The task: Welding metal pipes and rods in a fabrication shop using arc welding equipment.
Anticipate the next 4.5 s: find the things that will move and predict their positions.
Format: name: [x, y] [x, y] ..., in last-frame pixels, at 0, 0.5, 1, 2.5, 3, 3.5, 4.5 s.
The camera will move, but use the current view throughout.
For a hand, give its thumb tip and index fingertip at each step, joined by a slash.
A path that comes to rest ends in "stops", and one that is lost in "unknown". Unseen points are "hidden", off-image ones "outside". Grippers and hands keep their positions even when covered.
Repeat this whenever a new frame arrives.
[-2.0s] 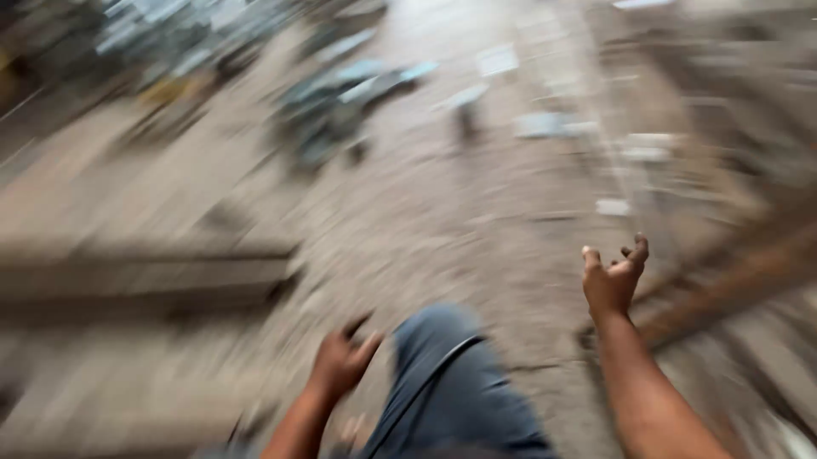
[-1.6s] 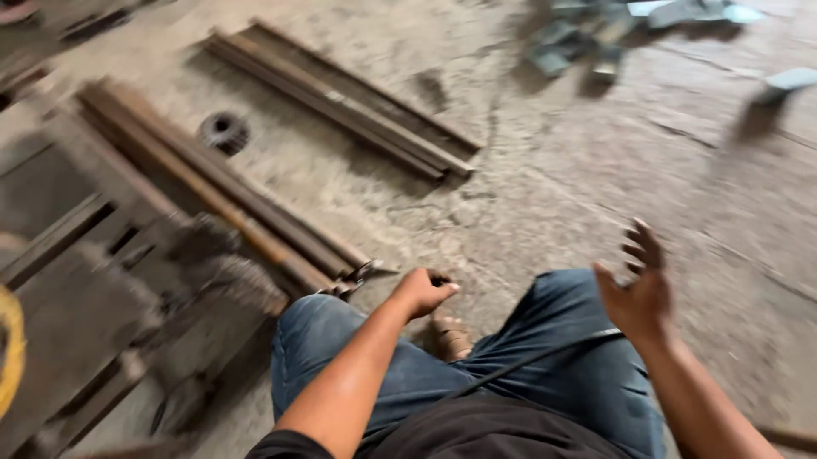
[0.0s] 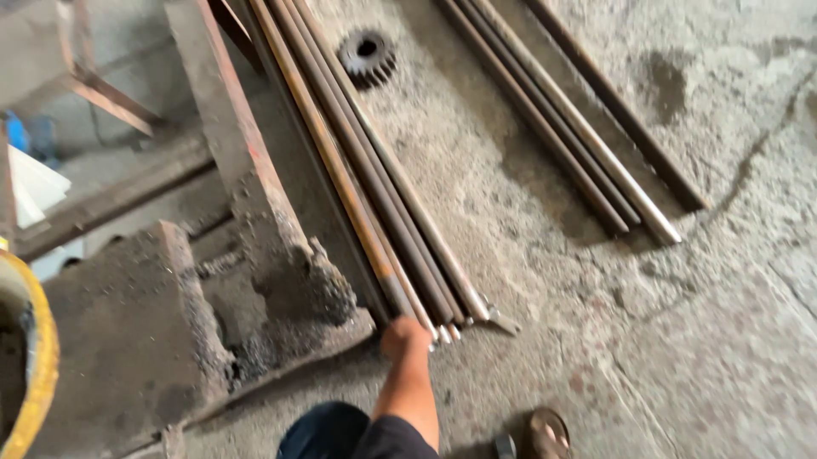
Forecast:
rusty steel pipe with orange patch: [332, 172] [330, 144] [266, 108] [50, 373] [69, 315] [119, 322] [233, 451]
left hand: [419, 327]/[410, 327] [466, 282]/[461, 295] [380, 205]/[378, 214] [364, 426]/[313, 400] [348, 363]/[301, 352] [338, 348]/[301, 341] [366, 379]/[371, 375]

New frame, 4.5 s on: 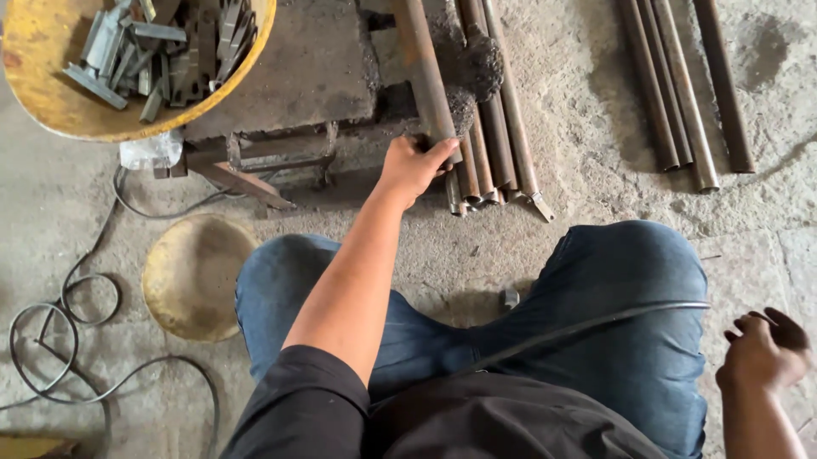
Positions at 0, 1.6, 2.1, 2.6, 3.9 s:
rusty steel pipe with orange patch: [421, 66] [425, 50] [467, 82] stops
welding electrode holder with rod: hidden hidden [652, 159] [671, 157] [691, 147]
left hand: [452, 143]/[446, 152] [418, 118]/[413, 138] [294, 143]/[301, 144] [238, 91]/[234, 72] [188, 134]/[191, 142]

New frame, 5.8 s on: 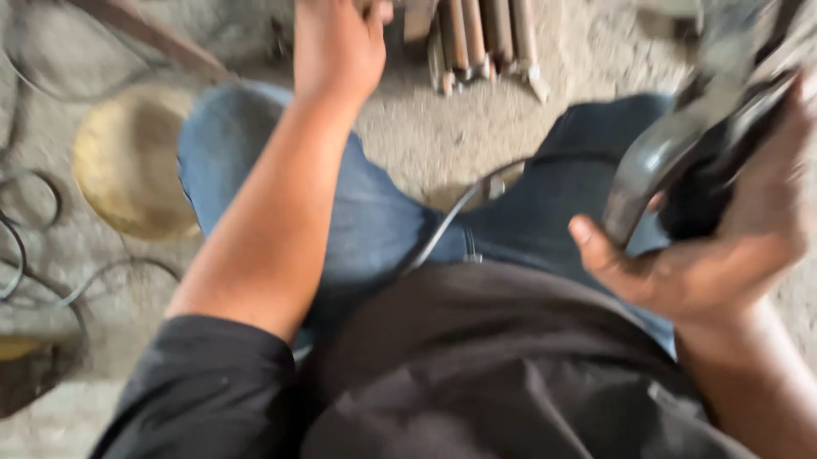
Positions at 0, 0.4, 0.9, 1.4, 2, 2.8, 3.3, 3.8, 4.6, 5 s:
welding electrode holder with rod: [709, 140] [658, 147] [643, 144] [627, 140] [609, 137] [617, 138] [606, 139] [672, 145] [712, 79] outside
small flat metal plate: hidden [419, 8] [418, 15] [423, 13] [419, 15] hidden hidden hidden [442, 15] [437, 10]
left hand: [381, 13]/[378, 13] [383, 28]/[380, 30] [383, 35]/[383, 35] [385, 35]/[383, 36] [386, 36]/[385, 36] [386, 45]/[385, 24] [330, 14]/outside [396, 45]/[385, 33] [399, 47]/[395, 45] [408, 53]/[399, 30]
right hand: [592, 228]/[765, 108] [566, 220]/[726, 96] [557, 216]/[717, 92] [549, 215]/[703, 90] [538, 214]/[681, 91] [552, 211]/[686, 92] [545, 215]/[671, 91] [570, 212]/[703, 101] [602, 184]/[784, 34] [655, 120]/outside

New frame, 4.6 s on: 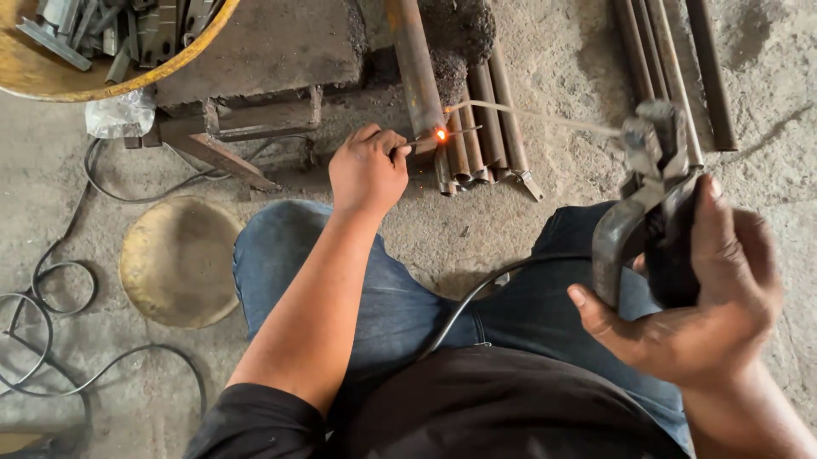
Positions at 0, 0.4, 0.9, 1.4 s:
welding electrode holder with rod: [659, 207] [703, 119] [607, 71] [558, 72]
left hand: [403, 148]/[400, 147] [411, 154]/[404, 137] [343, 119]/[337, 114] [328, 115]/[322, 108]
right hand: [583, 281]/[704, 184] [619, 235]/[750, 126] [573, 214]/[648, 37] [549, 208]/[592, 36]

